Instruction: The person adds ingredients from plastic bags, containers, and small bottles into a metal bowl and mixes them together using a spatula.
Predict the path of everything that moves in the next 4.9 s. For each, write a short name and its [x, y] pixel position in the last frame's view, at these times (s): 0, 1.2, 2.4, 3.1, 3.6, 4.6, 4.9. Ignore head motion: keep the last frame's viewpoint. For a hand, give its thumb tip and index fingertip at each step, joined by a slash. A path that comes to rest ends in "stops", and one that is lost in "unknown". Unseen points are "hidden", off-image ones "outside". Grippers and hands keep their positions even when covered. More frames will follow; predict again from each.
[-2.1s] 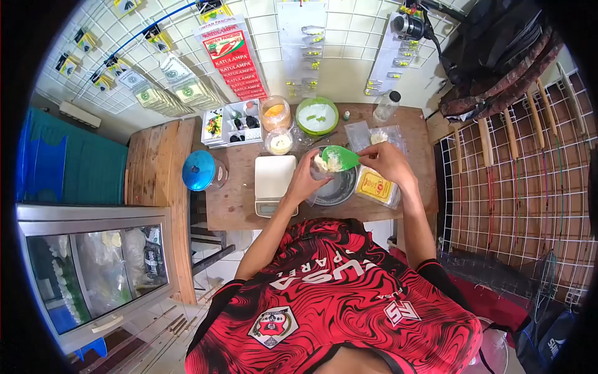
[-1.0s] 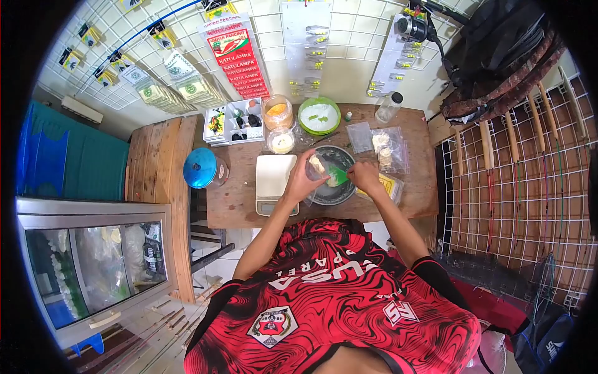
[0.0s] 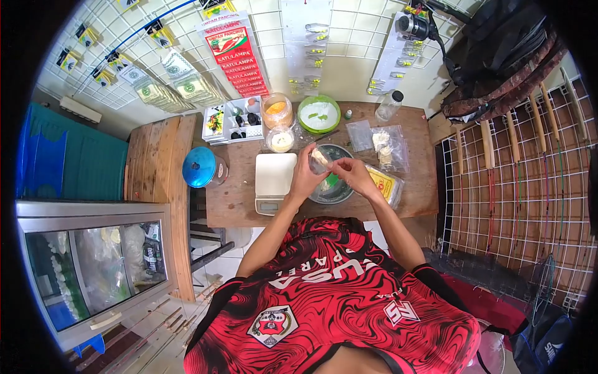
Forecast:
small clear zip bag of pale paste: [320, 161] [328, 155] [331, 153] [327, 151] [325, 156] [330, 158] [332, 157]
left hand: [331, 171]/[313, 144] [312, 149]/[313, 147] [312, 147]/[313, 144] [310, 139]/[311, 138] [304, 140]/[307, 139] [327, 150]/[327, 148] [322, 154]/[323, 151]
right hand: [332, 166]/[333, 169] [349, 151]/[349, 146] [351, 148]/[353, 144] [346, 147]/[344, 143] [345, 154]/[342, 150] [342, 155]/[342, 151] [346, 148]/[343, 145]

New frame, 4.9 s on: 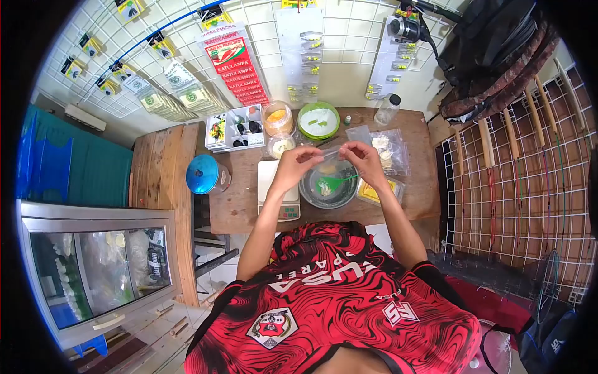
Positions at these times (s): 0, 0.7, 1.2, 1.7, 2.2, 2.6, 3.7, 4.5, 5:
small clear zip bag of pale paste: [330, 162] [326, 165] [328, 164] [327, 164] [329, 167] [329, 166] [370, 177] [395, 158] [388, 157]
left hand: [320, 159]/[321, 155] [313, 159]/[313, 157] [318, 159]/[318, 156] [322, 161]/[322, 156] [324, 164]/[325, 160] [323, 162]/[323, 158] [361, 175]/[361, 165] [390, 154]/[385, 148] [382, 152]/[375, 144]
right hand: [343, 152]/[340, 149] [342, 161]/[341, 158] [339, 159]/[339, 156] [336, 159]/[336, 157] [334, 162]/[334, 158] [335, 167]/[331, 161] [390, 164]/[382, 163] [414, 154]/[411, 157] [407, 160]/[405, 159]

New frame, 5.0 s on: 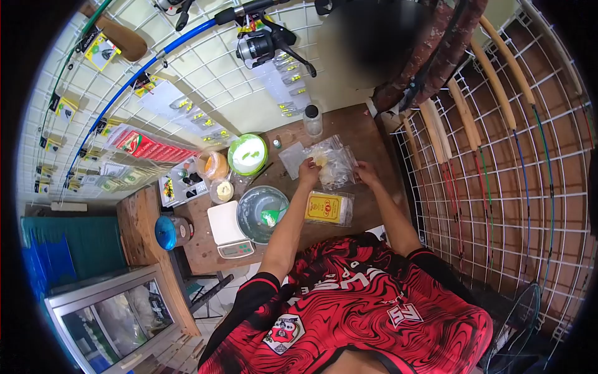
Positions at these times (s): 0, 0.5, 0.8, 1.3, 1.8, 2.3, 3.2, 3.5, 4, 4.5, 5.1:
green plastic spatula: [273, 217] [273, 217] [273, 217] [273, 217] [273, 217] [273, 213] [262, 205] [237, 210] [224, 219] [228, 219] [224, 224]
metal mixing bowl: [263, 214] [263, 214] [263, 214] [263, 214] [263, 214] [263, 214] [258, 212] [233, 216] [218, 225] stops
left hand: [321, 167]/[313, 158] [272, 176]/[270, 168] [238, 215]/[232, 210] [240, 227]/[236, 220] [243, 225]/[240, 218] [244, 226]/[244, 226] [235, 228]/[230, 213] [215, 234]/[208, 220] [204, 241]/[200, 231] [199, 237]/[196, 233] [208, 234]/[207, 230]
right hand: [351, 167]/[351, 165] [344, 158]/[344, 149] [296, 173]/[293, 167] [286, 200]/[289, 192] [278, 224]/[284, 214] [277, 227]/[280, 222] [271, 215]/[275, 213] [250, 220]/[253, 219] [232, 224]/[237, 221] [236, 225]/[237, 219] [247, 200]/[248, 194]

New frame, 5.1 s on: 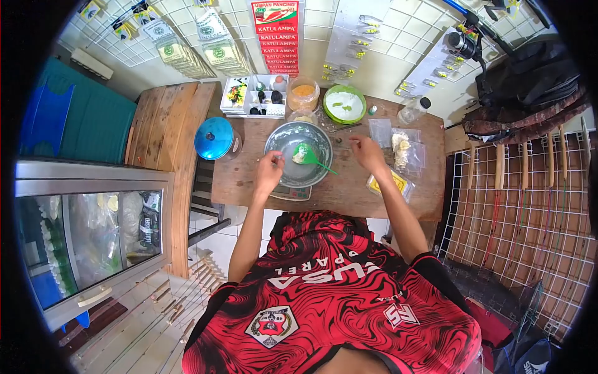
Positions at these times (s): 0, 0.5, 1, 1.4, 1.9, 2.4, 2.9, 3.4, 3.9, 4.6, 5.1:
green plastic spatula: [309, 156] [309, 156] [309, 156] [301, 161] [294, 160] stops
thin black scraping tool: [346, 128] [346, 128] [349, 135] [360, 135] [311, 159] [302, 157] [302, 162] [302, 155] [303, 161] [305, 159] [306, 156]
left hand: [282, 159]/[279, 154] [311, 165]/[312, 160] [317, 166]/[313, 165] [291, 172]/[291, 162] [285, 169]/[286, 164] [282, 170]/[284, 164] stops
right hand: [352, 144]/[351, 139] [358, 137]/[353, 129] [358, 142]/[362, 136] [367, 143]/[370, 140] [322, 164]/[319, 160] [312, 164]/[314, 165] [310, 166]/[309, 165] [308, 162]/[311, 164] [312, 168]/[315, 168] stops

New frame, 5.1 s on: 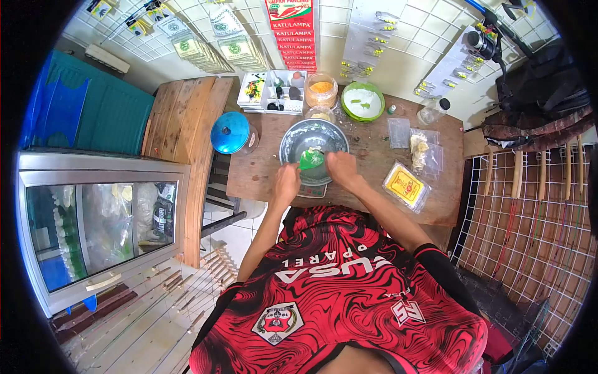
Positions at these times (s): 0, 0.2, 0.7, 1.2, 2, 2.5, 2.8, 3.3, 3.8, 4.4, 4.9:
thin black scraping tool: [321, 153] [315, 160] [315, 160] [321, 162] [325, 149] [326, 154] [329, 155] [329, 158] [346, 147] [367, 139] [364, 147]
right hand: [328, 162]/[331, 163] [322, 165]/[323, 165] [323, 165]/[326, 167] [330, 167]/[330, 166] [332, 154]/[332, 153] [334, 159]/[333, 156] [337, 161]/[336, 159] [336, 167]/[337, 167] [354, 152]/[356, 150] [372, 146]/[376, 143] [376, 142]/[381, 138]

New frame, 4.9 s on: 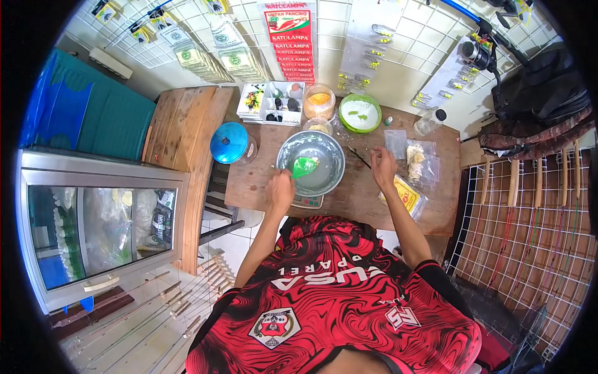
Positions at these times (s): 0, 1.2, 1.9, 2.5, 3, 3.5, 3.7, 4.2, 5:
green plastic spatula: [303, 168] [304, 170] [370, 120] [367, 116] [358, 118] [363, 115] [363, 118] [328, 161] [317, 171]
left hand: [291, 179]/[289, 176] [281, 173]/[281, 175] [280, 174]/[280, 176] [277, 176]/[278, 178] [278, 174]/[278, 177] stops
right hand: [372, 154]/[377, 149] [299, 176]/[308, 183] [380, 121]/[385, 125] [378, 118]/[379, 120] [365, 119]/[370, 118] [373, 119]/[374, 119] [373, 124]/[376, 123] [343, 166]/[343, 160] [333, 179]/[329, 170]

